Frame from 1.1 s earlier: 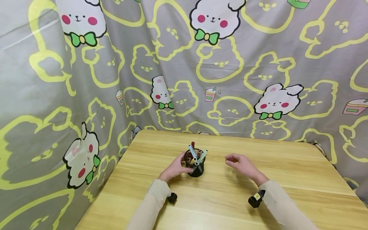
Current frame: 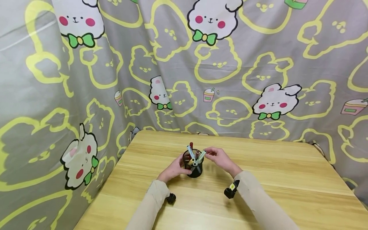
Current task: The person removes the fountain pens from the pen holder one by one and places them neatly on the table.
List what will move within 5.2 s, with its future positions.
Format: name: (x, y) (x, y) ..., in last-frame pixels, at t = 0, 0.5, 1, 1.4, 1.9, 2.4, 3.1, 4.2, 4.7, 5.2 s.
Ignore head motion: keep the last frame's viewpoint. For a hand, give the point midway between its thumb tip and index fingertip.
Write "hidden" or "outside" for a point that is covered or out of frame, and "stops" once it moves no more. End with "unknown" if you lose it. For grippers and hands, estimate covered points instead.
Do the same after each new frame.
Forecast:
mint green fountain pen: (198, 160) (198, 161) (201, 157) (204, 154) (209, 150) (214, 144) (230, 145) (240, 157) (239, 162) (237, 166)
right hand: (205, 154) (202, 157) (205, 154) (208, 149) (214, 142) (223, 136) (237, 135) (243, 143) (239, 149) (237, 152)

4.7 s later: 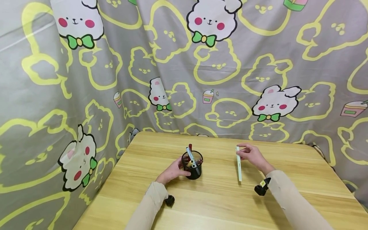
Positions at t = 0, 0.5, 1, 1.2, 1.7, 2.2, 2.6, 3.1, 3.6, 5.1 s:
mint green fountain pen: (239, 164) (236, 168) (235, 168) stops
right hand: (238, 150) (236, 154) (235, 156) (234, 156) (235, 157) (234, 159) (234, 159) (233, 160) (232, 161) (216, 158)

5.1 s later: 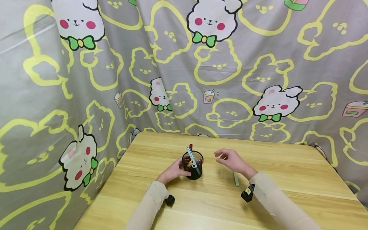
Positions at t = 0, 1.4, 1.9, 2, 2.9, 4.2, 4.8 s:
dark red fountain pen: (197, 165) (197, 165) (197, 165) (197, 165) (199, 163) (202, 156) (209, 150)
right hand: (216, 158) (201, 162) (199, 164) (199, 165) (201, 154) (206, 149) (217, 141)

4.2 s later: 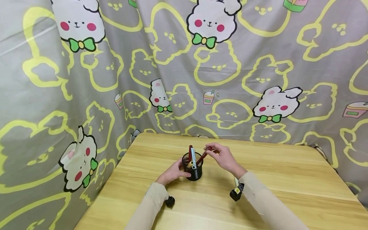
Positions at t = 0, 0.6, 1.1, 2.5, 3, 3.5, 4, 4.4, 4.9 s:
dark red fountain pen: (202, 157) (209, 151) (221, 150) (240, 165) (242, 169) (240, 171) (239, 173) (237, 175) (238, 178)
right hand: (206, 149) (217, 142) (230, 139) (241, 148) (241, 151) (240, 154) (237, 156) (236, 157) (236, 159)

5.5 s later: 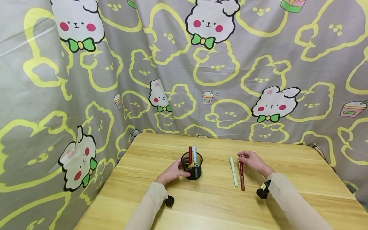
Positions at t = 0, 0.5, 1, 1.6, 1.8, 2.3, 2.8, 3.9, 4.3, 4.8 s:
mint green fountain pen: (195, 167) (195, 167) (195, 167) (195, 167) (195, 167) (195, 167) (195, 167) (195, 167) (196, 163) (204, 155)
right hand: (239, 157) (239, 158) (238, 160) (238, 160) (237, 160) (237, 160) (230, 154) (196, 167) (199, 163) (209, 152)

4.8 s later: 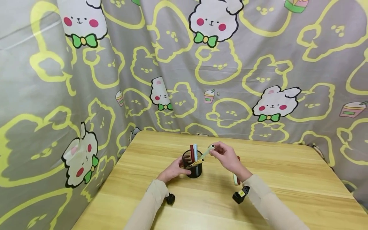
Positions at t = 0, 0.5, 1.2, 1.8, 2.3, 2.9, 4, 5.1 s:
mint green fountain pen: (206, 153) (219, 144) (242, 150) (250, 154) (254, 159) (251, 167) (247, 169) (246, 170)
right hand: (211, 150) (228, 138) (248, 139) (254, 140) (255, 144) (251, 151) (246, 157) (246, 159)

